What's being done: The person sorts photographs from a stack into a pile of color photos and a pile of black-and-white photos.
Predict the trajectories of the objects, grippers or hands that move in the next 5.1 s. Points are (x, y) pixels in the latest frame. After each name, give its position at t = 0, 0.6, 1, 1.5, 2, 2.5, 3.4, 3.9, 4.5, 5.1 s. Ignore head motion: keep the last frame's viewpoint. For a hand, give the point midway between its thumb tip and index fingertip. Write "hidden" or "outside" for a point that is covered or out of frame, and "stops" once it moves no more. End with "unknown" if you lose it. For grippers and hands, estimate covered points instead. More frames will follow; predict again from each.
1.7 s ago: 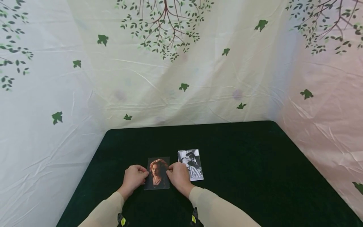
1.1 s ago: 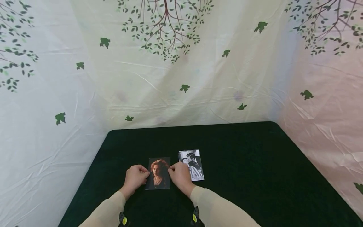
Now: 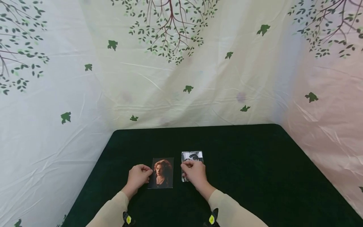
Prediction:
left hand: (152, 170) (176, 163) (184, 164) (186, 168) (186, 167) (187, 168) (187, 171) (186, 169) (187, 167) (189, 165)
right hand: (182, 164) (207, 158) (205, 161) (204, 165) (204, 166) (205, 166) (206, 167) (206, 166) (206, 164) (209, 161)

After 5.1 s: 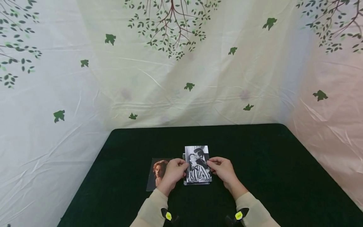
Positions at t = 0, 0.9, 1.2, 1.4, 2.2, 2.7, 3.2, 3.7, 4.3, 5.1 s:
black-and-white photo of a couple with striped clothing: (198, 164) (209, 161) (222, 165) (226, 167) (228, 170) stops
left hand: (188, 164) (199, 158) (212, 163) (215, 167) (217, 170) (218, 171) (218, 171) (218, 171) (218, 171) (187, 163)
right hand: (209, 160) (221, 156) (234, 160) (237, 162) (238, 165) (238, 165) (238, 166) (237, 167) (238, 167) (236, 161)

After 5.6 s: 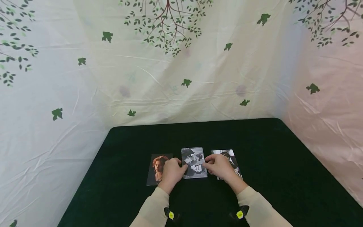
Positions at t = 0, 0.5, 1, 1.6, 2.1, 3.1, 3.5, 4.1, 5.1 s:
black-and-white close-up photo of two faces: (194, 163) (193, 163) (193, 163) (192, 162) (191, 161) (198, 158) (197, 156) (197, 156) (224, 159)
left hand: (185, 164) (186, 167) (185, 167) (185, 167) (184, 166) (187, 162) (186, 155) (186, 154) (212, 159)
right hand: (205, 162) (205, 165) (204, 165) (204, 164) (204, 164) (209, 154) (209, 152) (209, 152) (235, 154)

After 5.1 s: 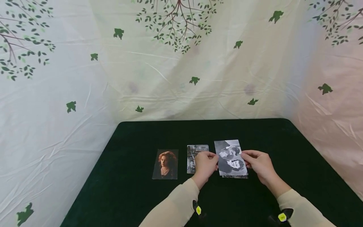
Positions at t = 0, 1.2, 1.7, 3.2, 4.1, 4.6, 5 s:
left hand: (219, 156) (221, 161) (221, 161) (222, 161) (196, 157) (188, 159) (189, 161)
right hand: (242, 153) (242, 158) (242, 159) (242, 161) (243, 157) (214, 159) (210, 162)

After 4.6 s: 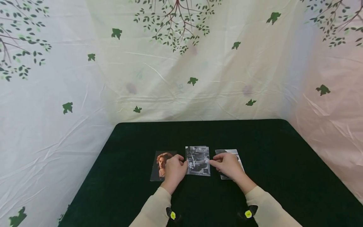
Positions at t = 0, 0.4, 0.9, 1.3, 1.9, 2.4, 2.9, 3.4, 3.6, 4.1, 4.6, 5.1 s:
gray black-and-white photo of a busy scene: (198, 161) (198, 161) (197, 161) (196, 161) (196, 161) (196, 160) (195, 160) (195, 159) (196, 158) (198, 156) (201, 158) (212, 157)
left hand: (186, 160) (187, 162) (189, 164) (189, 165) (189, 165) (188, 163) (188, 163) (187, 160) (187, 158) (189, 156) (189, 155) (201, 154)
right hand: (212, 160) (208, 163) (206, 164) (206, 163) (206, 163) (206, 162) (206, 162) (206, 161) (207, 160) (211, 152) (212, 152) (224, 152)

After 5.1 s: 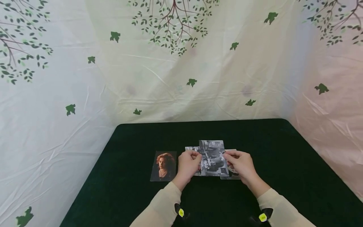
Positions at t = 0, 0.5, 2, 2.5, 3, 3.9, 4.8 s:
gray black-and-white photo of a busy scene: (213, 158) (227, 158) (230, 163) stops
left hand: (202, 155) (216, 155) (219, 163) (219, 163) (220, 163) (201, 150) (185, 159)
right hand: (225, 153) (239, 153) (240, 159) (240, 160) (240, 161) (234, 155) (207, 160)

